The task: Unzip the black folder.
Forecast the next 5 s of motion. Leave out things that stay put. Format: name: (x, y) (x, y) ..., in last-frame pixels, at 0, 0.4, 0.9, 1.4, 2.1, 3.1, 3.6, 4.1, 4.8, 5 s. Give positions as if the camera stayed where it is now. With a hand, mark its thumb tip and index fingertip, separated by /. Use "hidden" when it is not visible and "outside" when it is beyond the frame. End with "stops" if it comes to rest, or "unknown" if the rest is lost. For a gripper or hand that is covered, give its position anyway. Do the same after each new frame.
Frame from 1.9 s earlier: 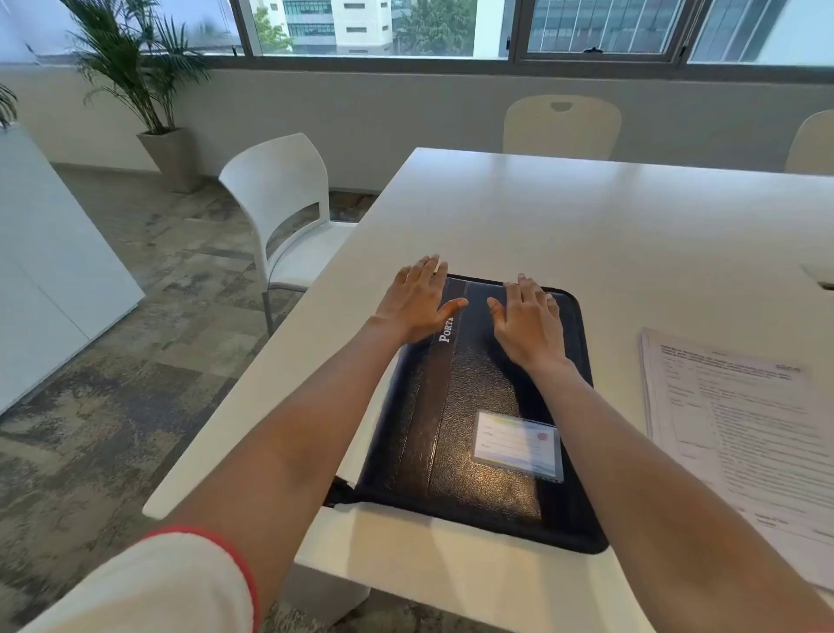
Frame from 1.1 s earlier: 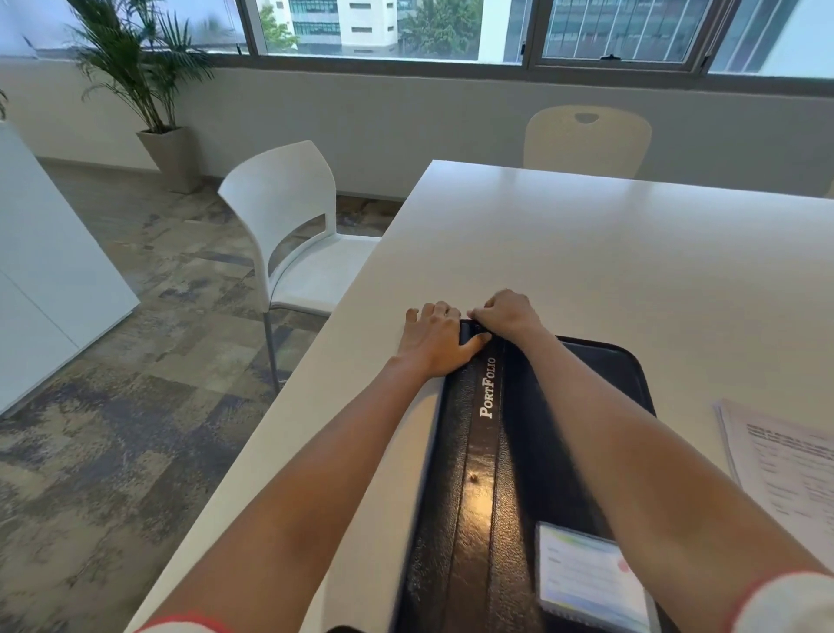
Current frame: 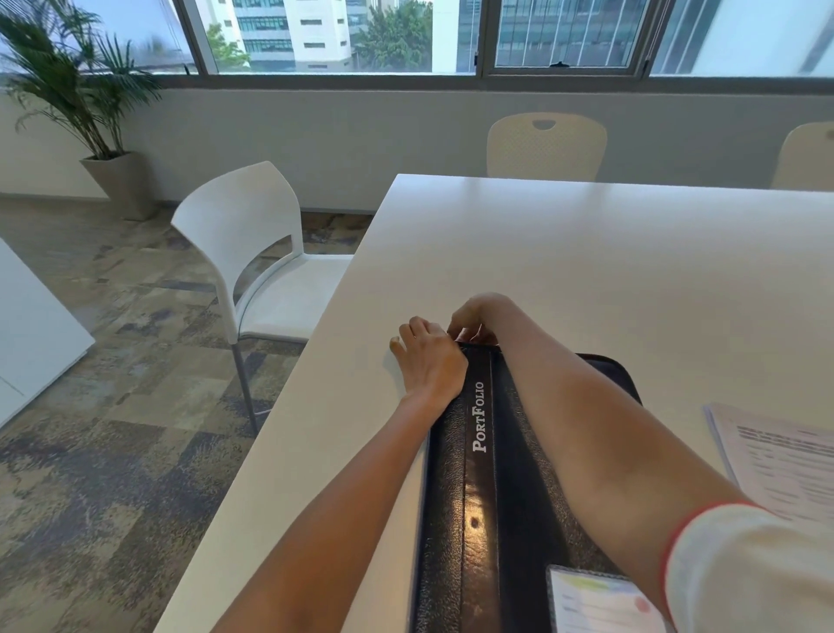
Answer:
black zippered portfolio folder: (537, 502) (535, 503) (538, 501) (544, 500) (531, 502) (546, 504) (546, 505) (557, 515) (567, 533) (571, 541)
left hand: (442, 338)/(433, 334) (438, 336)/(433, 337) (451, 330)/(436, 340) (450, 331)/(434, 336) (612, 349)/(584, 353) (685, 412)/(657, 402) (709, 483)/(674, 469) (722, 491)/(674, 472) (722, 503)/(673, 474) (716, 562)/(683, 530)
right hand: (454, 342)/(461, 343) (453, 343)/(459, 351) (514, 346)/(517, 348) (632, 367)/(640, 373) (639, 375)/(622, 373) (697, 500)/(684, 493) (710, 522)/(696, 511) outside outside outside

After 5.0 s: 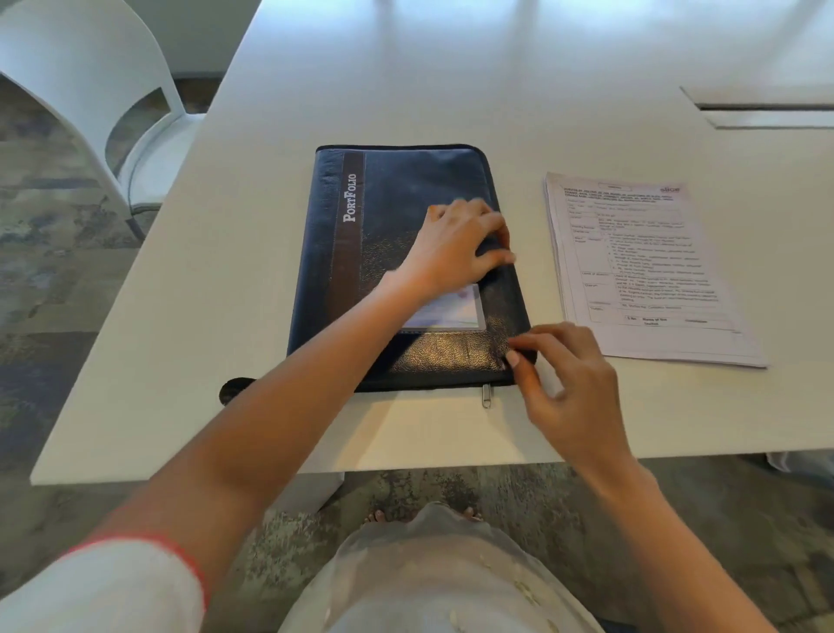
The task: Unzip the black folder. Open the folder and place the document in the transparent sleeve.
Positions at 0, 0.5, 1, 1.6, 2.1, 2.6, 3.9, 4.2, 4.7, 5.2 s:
black zippered portfolio folder: (407, 261) (407, 261) (409, 262) (407, 262) (407, 259) (422, 251) (345, 262) (310, 262) (303, 271) (303, 270)
left hand: (511, 259)/(497, 250) (502, 399)/(460, 392) (480, 393)/(465, 401) (371, 407)/(357, 414) (246, 399)/(226, 402) (312, 375)/(286, 310) (205, 233)/(190, 184) (50, 258)/outside (93, 346)/(35, 310) (152, 321)/(102, 276)
right hand: (514, 357)/(513, 344) (497, 353)/(490, 323) (488, 360)/(490, 320) (485, 388)/(483, 328) (494, 383)/(489, 326) (542, 357)/(524, 303) (341, 272)/(333, 234) (392, 303)/(398, 270) (394, 301)/(402, 270) (404, 304)/(416, 268)

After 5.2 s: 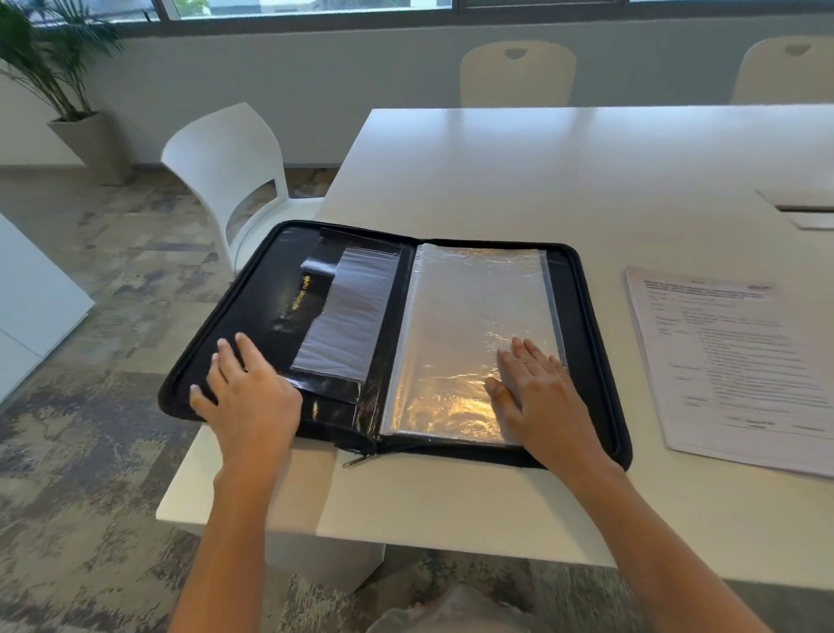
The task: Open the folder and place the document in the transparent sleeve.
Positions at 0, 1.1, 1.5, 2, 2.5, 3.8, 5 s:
black zippered portfolio folder: (397, 342) (403, 335) (403, 335) (403, 335) (403, 335) (402, 338) (480, 296)
printed paper document: (736, 363) (756, 366) (810, 311) outside outside (765, 227) (745, 247)
left hand: (274, 379)/(243, 337) (677, 403)/(641, 363) (702, 331)/(650, 298) (738, 228)/(758, 213) (712, 229)/(736, 211) (608, 278)/(544, 254) (597, 438)/(641, 407)
right hand: (495, 382)/(504, 348) (802, 349)/(826, 382) outside outside outside (766, 301)/(779, 278) (751, 319)/(763, 296)

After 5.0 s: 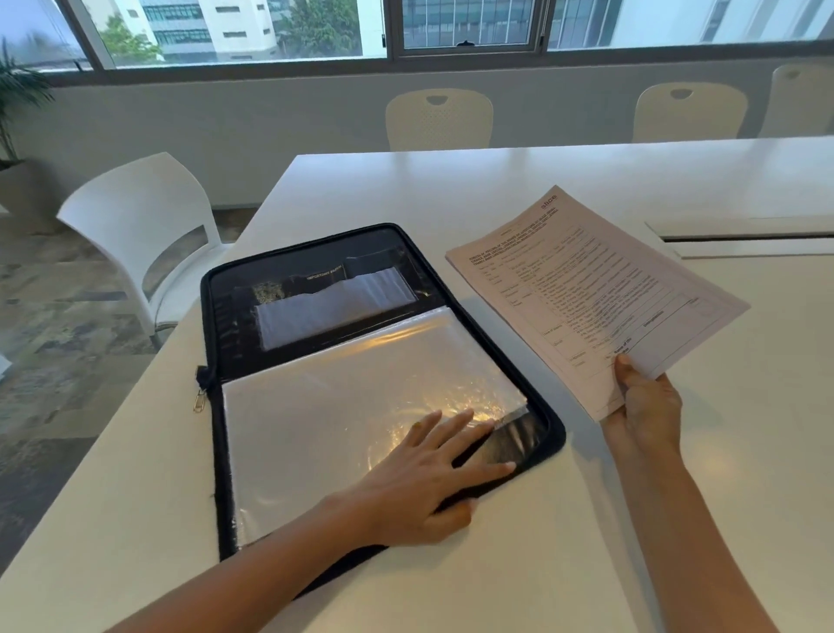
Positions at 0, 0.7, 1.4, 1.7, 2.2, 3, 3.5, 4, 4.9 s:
printed paper document: (593, 294) (623, 312) (640, 314) (644, 326) (601, 355) (597, 350) (582, 365) (560, 374) (435, 403)
left hand: (472, 500)/(514, 462) (501, 408)/(440, 374) (469, 376)/(450, 382) (467, 371)/(454, 380) (495, 368)/(453, 384) (451, 306)/(444, 319) (512, 445)/(472, 389) (480, 467)/(486, 421) (495, 464)/(495, 411)
right hand: (617, 359)/(627, 335) (649, 375)/(663, 349) (681, 370)/(682, 345) (706, 361)/(704, 341) (684, 376)/(679, 364) (683, 381)/(664, 379) (668, 381)/(641, 370) (632, 375)/(610, 369) (519, 367)/(512, 366)

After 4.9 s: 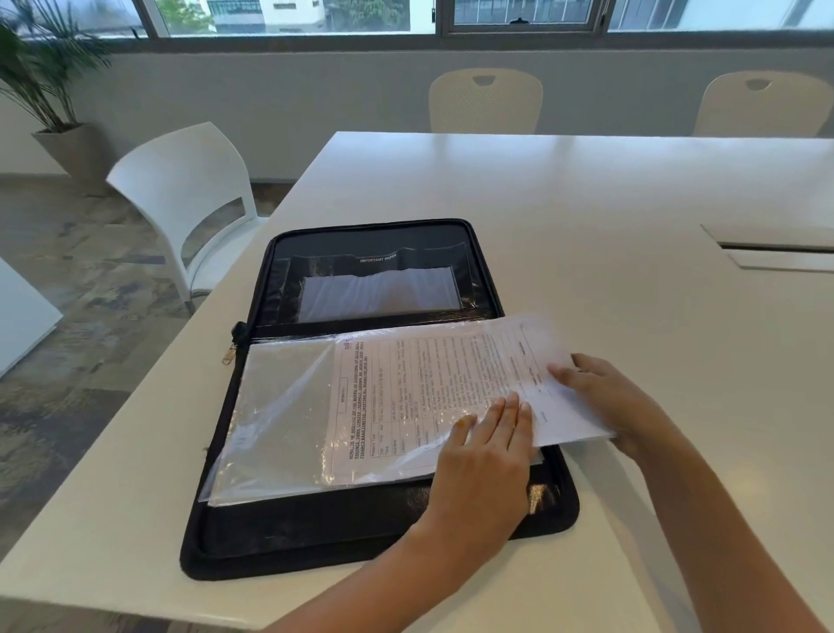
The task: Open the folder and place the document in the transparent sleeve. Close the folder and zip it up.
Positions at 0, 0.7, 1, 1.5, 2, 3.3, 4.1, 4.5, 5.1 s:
black zippered portfolio folder: (378, 352) (378, 352) (378, 352) (378, 352) (378, 352) (372, 359) (377, 372) (380, 374) (393, 381)
printed paper document: (456, 398) (398, 401) (376, 406) (366, 408) (369, 407) (410, 396) (449, 378) (448, 380) (455, 382)
left hand: (514, 468)/(520, 414) (524, 466)/(522, 419) (529, 457)/(522, 419) (530, 485)/(528, 433) (548, 524)/(569, 493) (464, 448)/(459, 396) (270, 323)/(233, 306) (219, 322)/(191, 332) (249, 182)/(273, 205)
right hand: (548, 370)/(541, 368) (522, 369)/(516, 368) (497, 368)/(493, 389) (505, 395)/(506, 373) (534, 434)/(530, 415) (513, 409)/(559, 394) (545, 346)/(556, 317) (544, 331)/(538, 315) (457, 281)/(452, 267)

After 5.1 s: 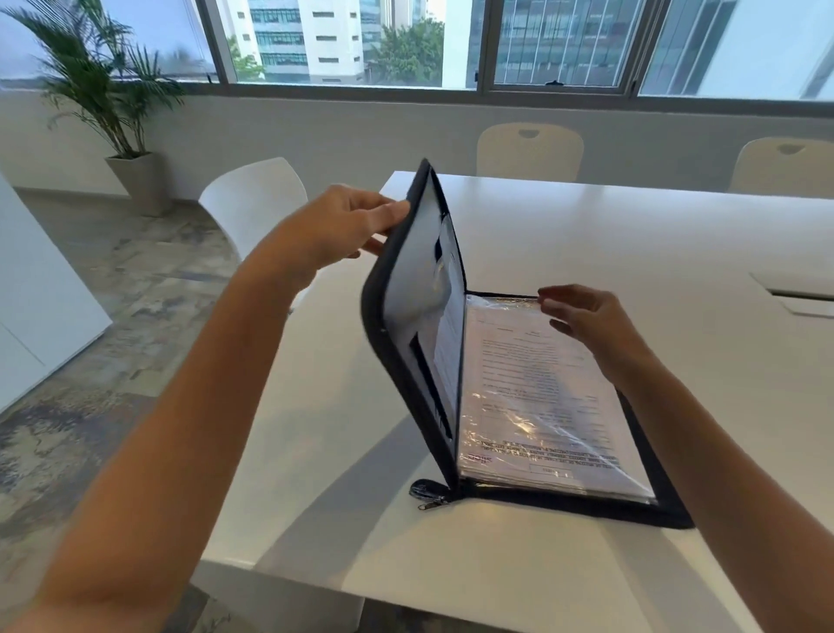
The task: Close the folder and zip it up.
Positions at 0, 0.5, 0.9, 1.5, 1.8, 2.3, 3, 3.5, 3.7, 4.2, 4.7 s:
black zippered portfolio folder: (489, 385) (574, 379) (566, 393) (564, 392) (564, 387) (554, 387) (551, 389) (555, 393) (557, 392) stops
left hand: (415, 205)/(425, 225) (552, 334)/(536, 326) (544, 421)/(535, 368) (527, 425)/(521, 379) (493, 451)/(492, 408) (444, 494)/(449, 490) (442, 484)/(445, 484) (434, 485)/(436, 485) (419, 483)/(423, 482) (593, 432)/(585, 430) (683, 429)/(665, 421)
right hand: (547, 301)/(540, 289) (698, 260)/(655, 285) (643, 391)/(645, 375) (584, 445)/(595, 421) (530, 466)/(540, 436) (451, 512)/(470, 523) (467, 513)/(472, 520) (590, 527)/(595, 544) (684, 544)/(682, 545) (690, 538)/(687, 528) (694, 540)/(698, 536)

